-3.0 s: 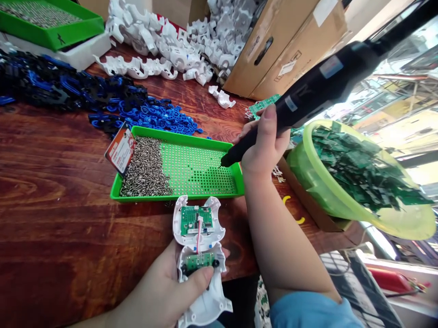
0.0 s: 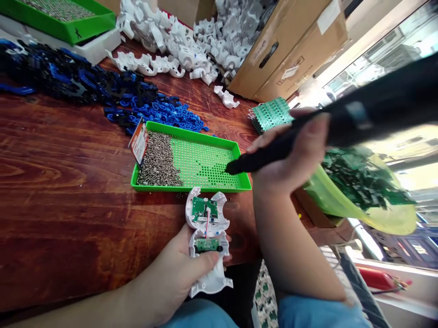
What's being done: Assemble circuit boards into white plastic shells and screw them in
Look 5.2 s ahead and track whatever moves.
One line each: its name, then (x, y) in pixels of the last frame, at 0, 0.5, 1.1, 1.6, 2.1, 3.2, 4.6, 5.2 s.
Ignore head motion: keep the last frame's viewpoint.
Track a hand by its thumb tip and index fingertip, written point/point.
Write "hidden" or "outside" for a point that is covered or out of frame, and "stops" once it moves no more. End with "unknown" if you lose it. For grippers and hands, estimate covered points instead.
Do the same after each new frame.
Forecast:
black electric screwdriver: (339, 123) (294, 98) (282, 100) hidden hidden (333, 256) hidden (305, 107)
right hand: (320, 114)/(299, 117) (263, 104)/(254, 113) (256, 100)/(249, 118) unknown

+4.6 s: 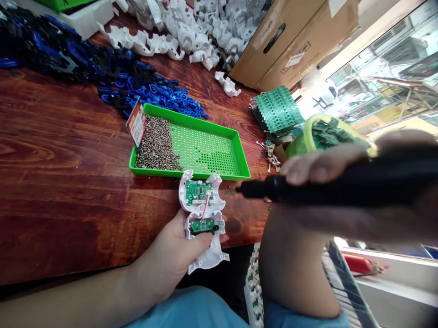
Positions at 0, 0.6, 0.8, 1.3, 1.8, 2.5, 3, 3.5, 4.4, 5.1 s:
black electric screwdriver: hidden (312, 88) (311, 88) (339, 98) (341, 221) hidden (328, 239) (315, 226) (346, 178) (311, 88)

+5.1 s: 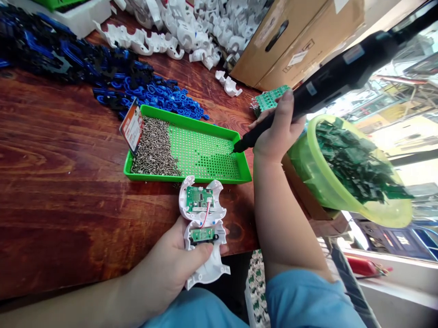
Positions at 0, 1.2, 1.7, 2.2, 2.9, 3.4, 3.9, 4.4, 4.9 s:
black electric screwdriver: (318, 87) hidden (305, 162) (309, 98) (310, 125) (330, 231) (329, 231) (333, 236) (320, 135)
left hand: (221, 237)/(217, 219) (225, 243)/(217, 215) (221, 241)/(218, 217) (218, 259)/(224, 219) (221, 255)/(221, 221) (224, 254)/(218, 212) (223, 254)/(216, 206) (224, 251)/(214, 203) (222, 251)/(220, 216)

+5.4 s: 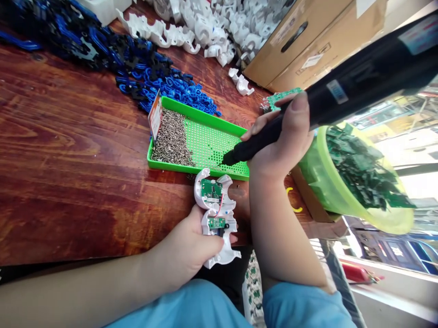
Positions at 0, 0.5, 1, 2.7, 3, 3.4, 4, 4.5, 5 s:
black electric screwdriver: (328, 96) (332, 133) (345, 241) (428, 274) stops
white shell with wired circuit boards: (217, 217) (218, 217) (217, 217) (216, 292) (220, 309) (216, 312) (220, 300) (215, 294) (216, 303)
left hand: (232, 242)/(231, 209) (233, 241)/(231, 210) (230, 241)/(229, 199) outside/(223, 281) outside/(223, 270) outside/(220, 273) (220, 321)/(232, 290) (214, 318)/(222, 300) unknown
right hand: (304, 93)/(287, 111) (377, 94)/(342, 110) unknown

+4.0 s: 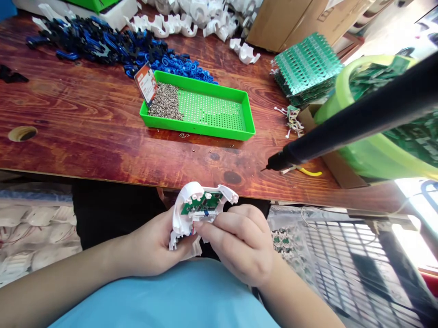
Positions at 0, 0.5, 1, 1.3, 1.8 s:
left hand: (199, 237)/(212, 219) (195, 236)/(205, 228) unknown
right hand: (215, 235)/(198, 225) (212, 230)/(198, 222) (208, 224)/(196, 220) (210, 229)/(199, 226) (231, 223)/(225, 220)

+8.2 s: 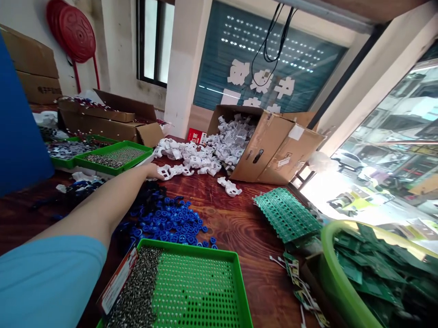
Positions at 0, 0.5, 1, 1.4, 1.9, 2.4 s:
white plastic shell: (155, 172) (138, 235) hidden hidden hidden hidden

